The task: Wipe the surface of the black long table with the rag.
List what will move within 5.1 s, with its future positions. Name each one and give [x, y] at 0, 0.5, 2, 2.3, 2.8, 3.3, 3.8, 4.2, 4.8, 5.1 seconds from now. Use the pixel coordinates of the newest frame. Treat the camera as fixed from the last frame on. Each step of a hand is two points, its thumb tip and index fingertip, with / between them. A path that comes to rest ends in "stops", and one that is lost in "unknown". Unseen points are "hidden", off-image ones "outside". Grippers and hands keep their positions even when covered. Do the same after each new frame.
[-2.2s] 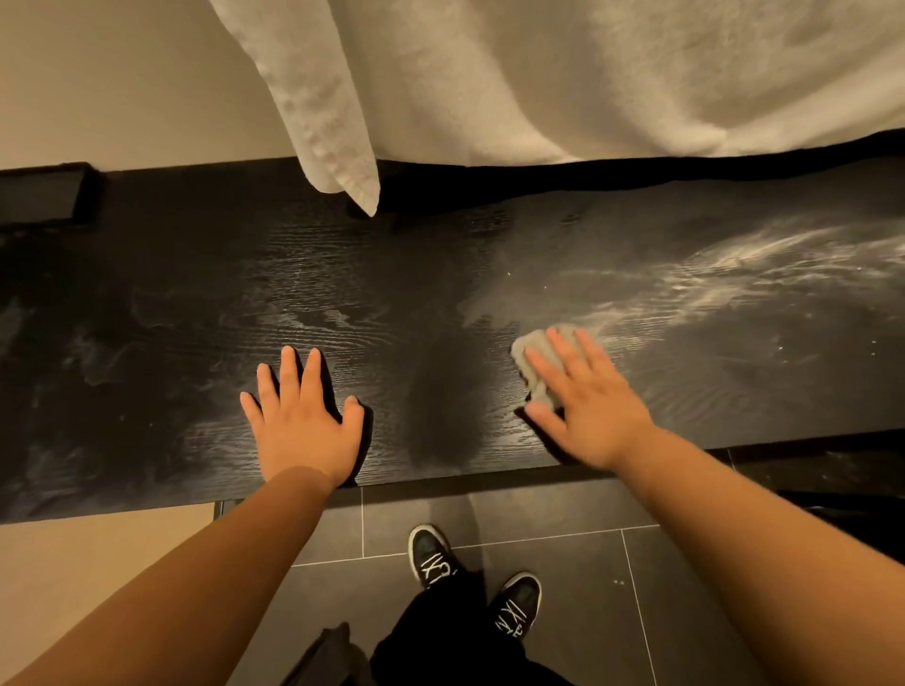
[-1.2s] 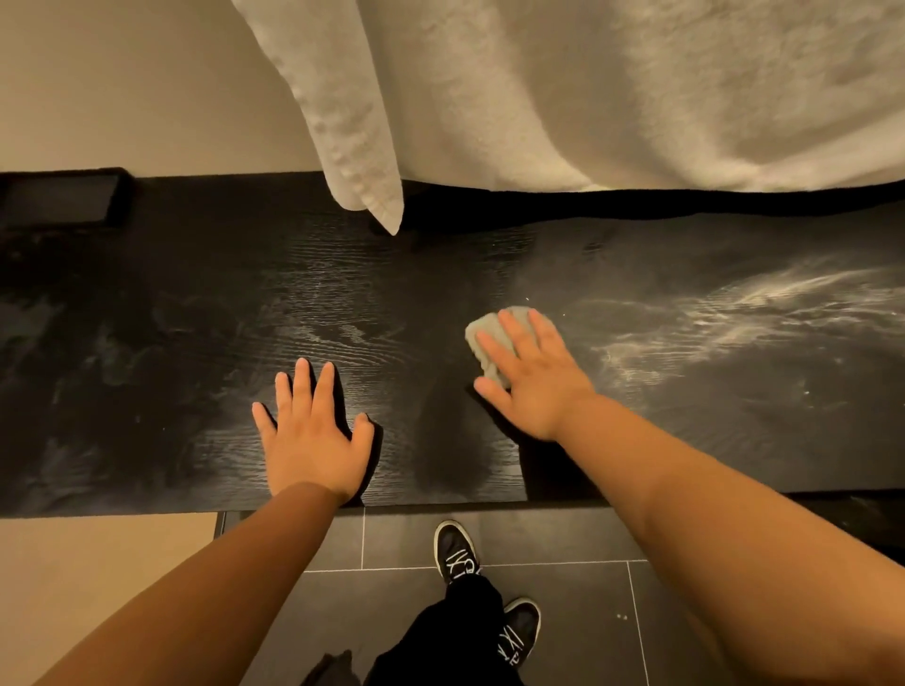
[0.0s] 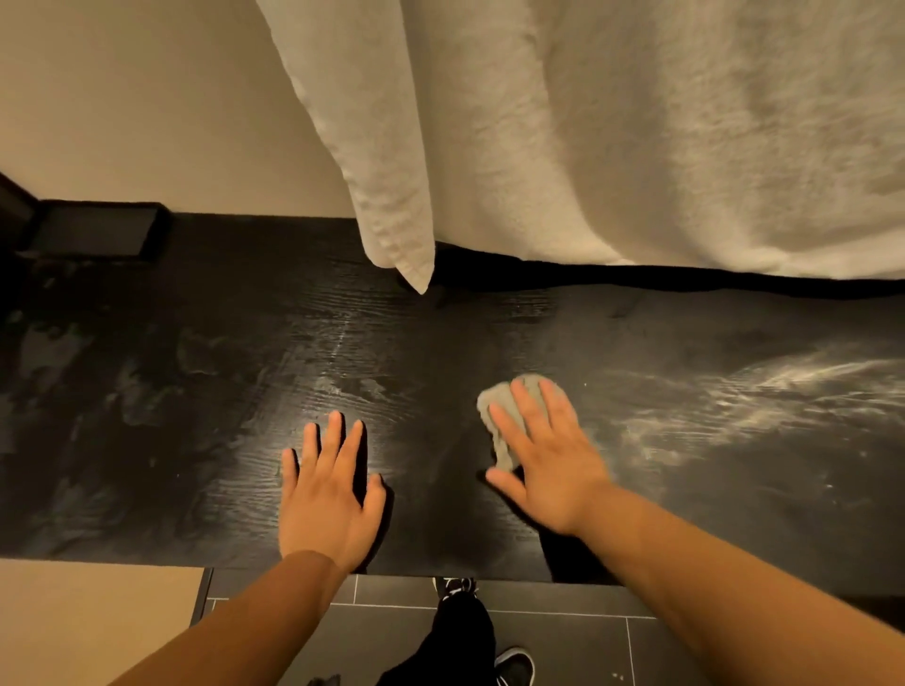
small gray rag: [519, 413] [507, 418] [525, 353] [556, 341] [576, 354] [591, 305] [601, 323] [629, 321] [643, 340] [641, 321]
left hand: [373, 473]/[357, 425] [421, 399]/[412, 354] [434, 357]/[427, 316] [435, 356]/[427, 315] [441, 355]/[426, 319] [535, 351]/[501, 311] stops
right hand: [490, 468]/[499, 407] [481, 476]/[487, 413] [505, 398]/[510, 348] [515, 371]/[538, 328] [537, 398]/[554, 351] [577, 332]/[571, 303] [592, 365]/[572, 331] [616, 357]/[602, 321] [645, 382]/[620, 346] [625, 359]/[616, 319]

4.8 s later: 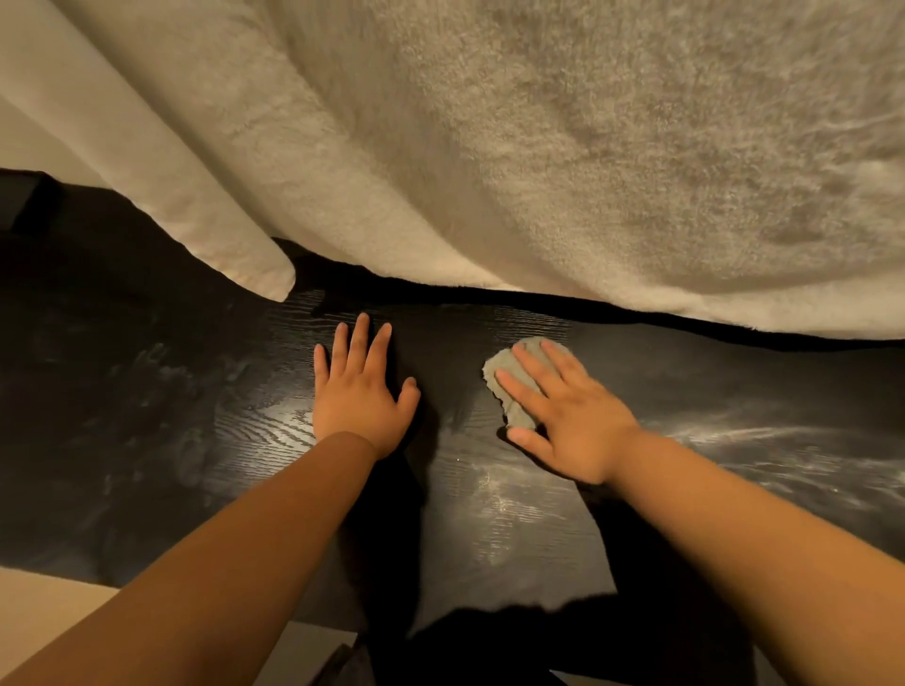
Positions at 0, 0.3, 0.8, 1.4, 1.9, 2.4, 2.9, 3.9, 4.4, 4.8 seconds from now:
small gray rag: [526, 375] [526, 354] [497, 407] [483, 435] [467, 463] [460, 451] [463, 490] [479, 570] [497, 597] [515, 610]
left hand: [409, 374]/[381, 323] [409, 375]/[382, 322] [409, 376]/[381, 323] [409, 384]/[395, 336] [380, 468]/[385, 410] [378, 473]/[387, 413] [379, 472]/[386, 414] [372, 476]/[380, 420] [349, 515]/[358, 457] [358, 512]/[359, 454]
right hand: [510, 426]/[509, 377] [491, 398]/[508, 346] [459, 463]/[480, 401] [455, 495]/[469, 426] [435, 523]/[451, 454] [430, 506]/[445, 437] [426, 534]/[459, 461] [437, 613]/[473, 538] [456, 646]/[487, 568] [477, 660]/[506, 571]

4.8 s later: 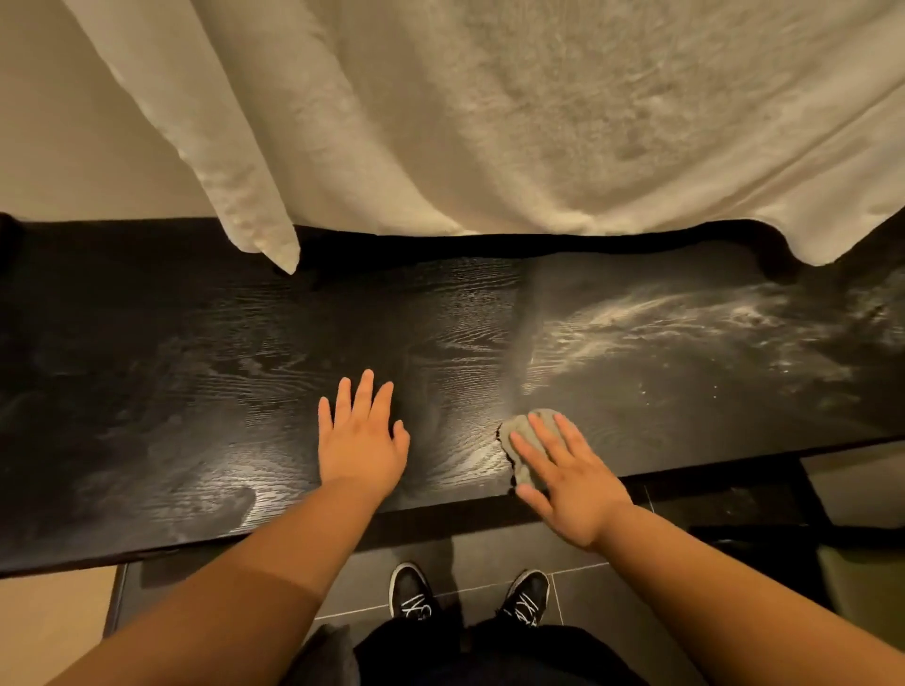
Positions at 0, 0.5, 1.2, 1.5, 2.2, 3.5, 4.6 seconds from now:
small gray rag: [536, 444] [544, 426] [559, 434] [544, 421] [538, 397] [540, 427] [554, 375]
left hand: [398, 418]/[384, 379] [461, 414]/[442, 369] stops
right hand: [521, 480]/[520, 429] [533, 457]/[536, 410] [553, 458]/[543, 418] [535, 444]/[520, 404] [526, 420]/[517, 373] [548, 450]/[523, 414] [547, 391]/[535, 353]

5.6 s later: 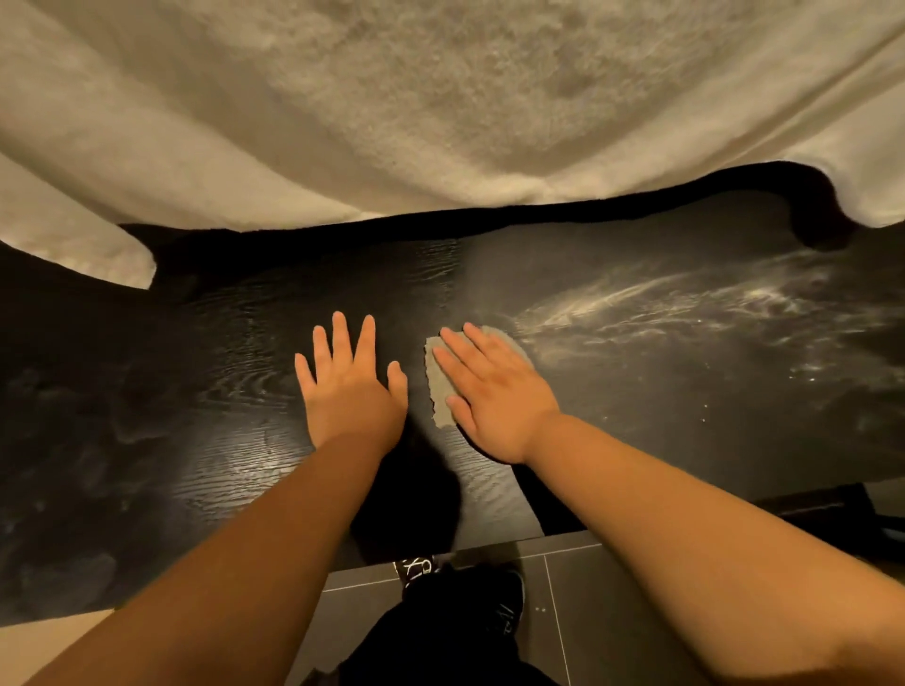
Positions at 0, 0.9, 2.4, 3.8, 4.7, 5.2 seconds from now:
small gray rag: [470, 371] [477, 386] [478, 347] [470, 313] [502, 271] [524, 267]
left hand: [391, 363]/[362, 319] [393, 363]/[362, 317] [392, 362]/[363, 316] [396, 356]/[378, 309] [418, 300]/[400, 250] [419, 301]/[401, 252]
right hand: [454, 398]/[446, 352] [464, 414]/[448, 365] [470, 369]/[450, 332] [448, 335]/[447, 293] [485, 287]/[498, 248] [504, 279]/[524, 247]

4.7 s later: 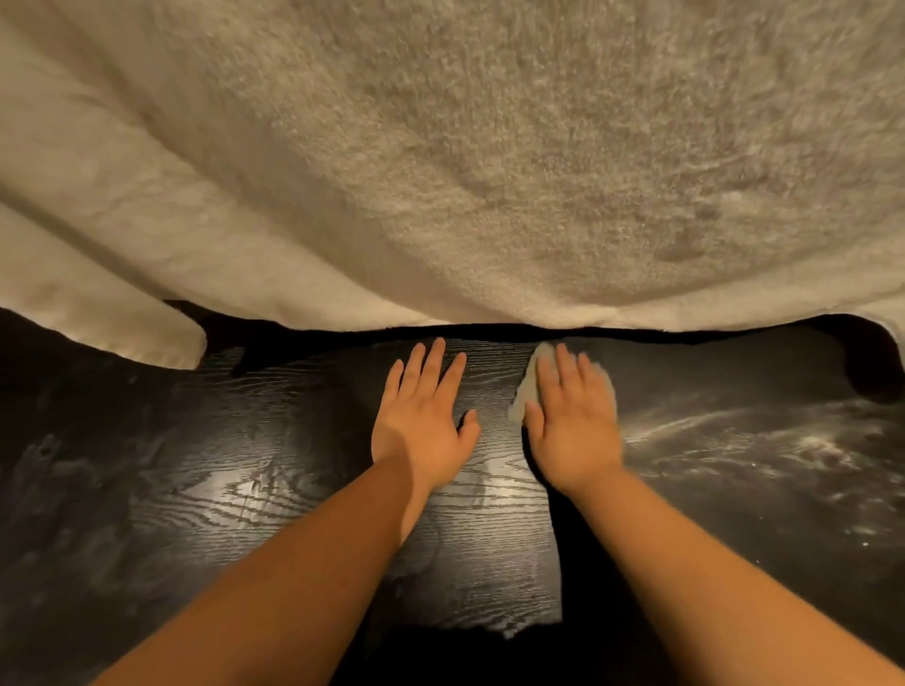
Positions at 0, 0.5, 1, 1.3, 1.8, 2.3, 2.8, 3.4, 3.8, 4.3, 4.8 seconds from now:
small gray rag: [557, 385] [579, 383] [592, 389] [613, 357] [605, 381] [600, 414] [599, 443] [569, 563] [575, 549] [601, 606] [593, 654]
left hand: [471, 407]/[456, 350] [471, 408]/[456, 351] [471, 406]/[456, 349] [471, 406]/[456, 349] [470, 408]/[456, 352] [470, 409]/[455, 353] [470, 407]/[455, 353] [470, 439]/[456, 386] [472, 464]/[457, 411] [483, 585]/[455, 516] [484, 584]/[458, 511]
right hand: [540, 400]/[554, 359] [559, 394]/[580, 359] [570, 403]/[592, 364] [593, 359]/[613, 351] [581, 389]/[602, 349] [573, 421]/[595, 379] [568, 456]/[587, 407] [545, 590]/[540, 525] [551, 577]/[544, 511] [579, 637]/[565, 565] outside/[554, 621]

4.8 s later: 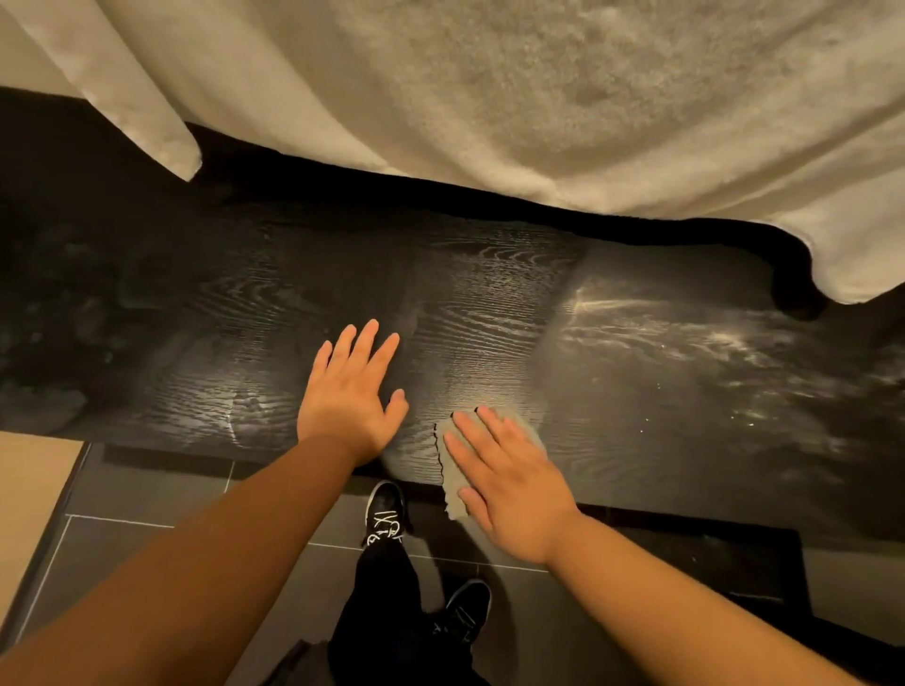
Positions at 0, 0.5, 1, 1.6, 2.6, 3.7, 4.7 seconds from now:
small gray rag: [482, 458] [489, 443] [503, 450] [556, 436] [573, 397] [604, 358] [560, 359]
left hand: [399, 387]/[390, 334] [400, 385]/[390, 328] [399, 388]/[391, 331] [469, 387]/[459, 330] [488, 382]/[481, 326] [489, 375]/[478, 320] [508, 308]/[501, 260]
right hand: [466, 484]/[455, 429] [471, 467]/[464, 414] [484, 475]/[479, 423] [539, 456]/[534, 405] [550, 408]/[550, 361] [575, 362]/[589, 325] [535, 371]/[540, 327]

